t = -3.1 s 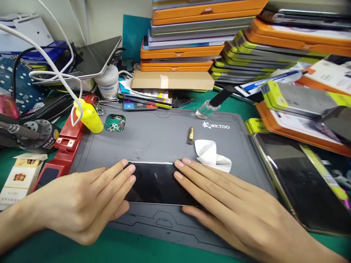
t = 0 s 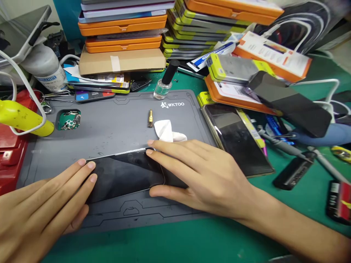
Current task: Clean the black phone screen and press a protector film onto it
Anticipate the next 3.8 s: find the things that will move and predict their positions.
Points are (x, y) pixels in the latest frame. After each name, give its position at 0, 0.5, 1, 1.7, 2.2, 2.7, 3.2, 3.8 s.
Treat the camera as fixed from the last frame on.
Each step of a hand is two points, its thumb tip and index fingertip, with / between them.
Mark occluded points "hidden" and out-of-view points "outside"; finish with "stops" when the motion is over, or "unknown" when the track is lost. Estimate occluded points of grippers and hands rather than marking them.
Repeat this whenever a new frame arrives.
right hand: (149, 187)/(150, 154) (150, 184)/(149, 155) (154, 184)/(151, 159) (160, 179)/(146, 160) (160, 177)/(146, 159) (161, 176)/(146, 159) (160, 177)/(144, 161) (161, 178)/(147, 159)

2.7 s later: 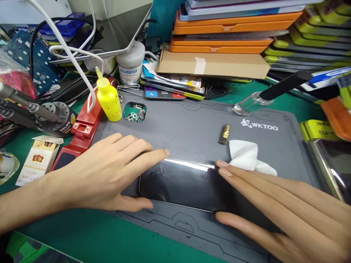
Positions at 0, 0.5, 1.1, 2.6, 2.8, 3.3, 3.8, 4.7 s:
left hand: (153, 196)/(163, 155) (151, 196)/(162, 159) (151, 201)/(160, 158) (147, 196)/(161, 156) (148, 199)/(162, 156) (149, 198)/(160, 157) (147, 197)/(159, 157) (144, 191)/(166, 155)
right hand: (222, 198)/(227, 174) (222, 198)/(226, 175) (221, 199)/(225, 173) (226, 205)/(224, 169) (226, 204)/(222, 169) (230, 202)/(230, 170) (226, 202)/(224, 171) (226, 205)/(221, 171)

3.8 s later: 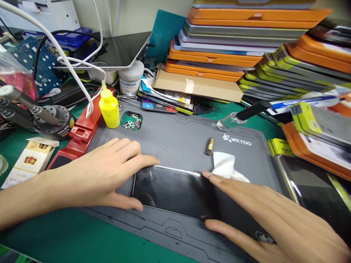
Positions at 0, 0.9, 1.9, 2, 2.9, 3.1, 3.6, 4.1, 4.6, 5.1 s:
left hand: (141, 204)/(154, 165) (138, 197)/(161, 162) (138, 188)/(163, 164) (139, 188)/(163, 164) (135, 187)/(162, 163) (134, 185)/(162, 164) (138, 194)/(160, 164) (139, 195)/(158, 163) (140, 195)/(160, 164) (143, 199)/(159, 164)
right hand: (212, 209)/(210, 180) (213, 212)/(208, 180) (215, 211)/(214, 179) (216, 212)/(213, 179) (216, 211)/(216, 176) (215, 212)/(217, 177) (217, 212)/(216, 177) (218, 213)/(220, 176) (216, 211)/(215, 175) (216, 209)/(212, 178)

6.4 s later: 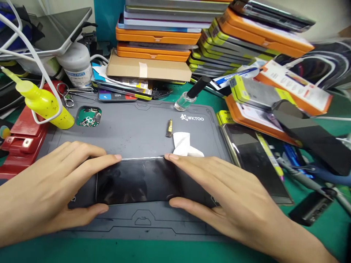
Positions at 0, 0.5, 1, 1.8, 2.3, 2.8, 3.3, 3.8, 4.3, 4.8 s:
right hand: (174, 193)/(171, 160) (174, 193)/(169, 162) (174, 194)/(172, 161) (176, 193)/(168, 163) (175, 193)/(168, 166) (174, 194)/(165, 166) (173, 196)/(169, 164) (173, 194)/(168, 162) stops

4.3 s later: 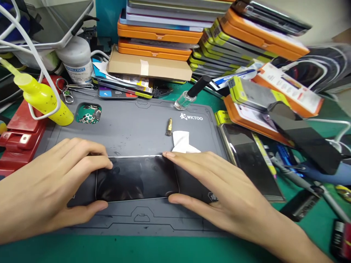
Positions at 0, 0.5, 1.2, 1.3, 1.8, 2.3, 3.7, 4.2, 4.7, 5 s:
white cleaning cloth: (184, 143) (184, 143) (183, 152) (181, 150) (180, 166) (159, 184) (157, 186) (173, 191) (163, 182) (163, 186)
left hand: (99, 190)/(107, 167) (95, 181)/(110, 167) (99, 190)/(111, 149) (82, 170)/(104, 150) (60, 156)/(70, 177) (81, 162)/(72, 175) (87, 161)/(75, 172) (89, 158)/(76, 170) (91, 157)/(81, 168) (93, 156)/(81, 170)
right hand: (172, 192)/(167, 158) (172, 191)/(167, 160) (195, 156)/(182, 144) (178, 158)/(171, 144) (182, 172)/(169, 164) (171, 217)/(145, 214) (161, 212)/(139, 205) (179, 205)/(160, 193) (164, 197)/(153, 186) (159, 211)/(147, 197)

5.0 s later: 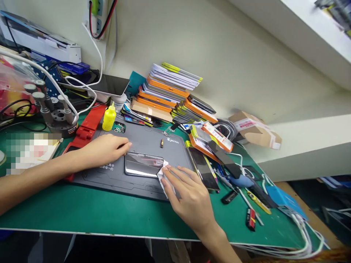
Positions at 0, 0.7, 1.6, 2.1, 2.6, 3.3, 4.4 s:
white cleaning cloth: (163, 175) (124, 164) (121, 162) (156, 165) (134, 157) (151, 157) (163, 172)
left hand: (130, 145)/(119, 154) (129, 145)/(118, 155) (126, 145)/(117, 156) (128, 153)/(120, 154) unknown
right hand: (164, 180)/(159, 170) (124, 173)/(120, 162) (124, 171)/(119, 158) (160, 174)/(155, 163) (136, 170)/(133, 156) (152, 167)/(146, 155) (170, 189)/(165, 171)

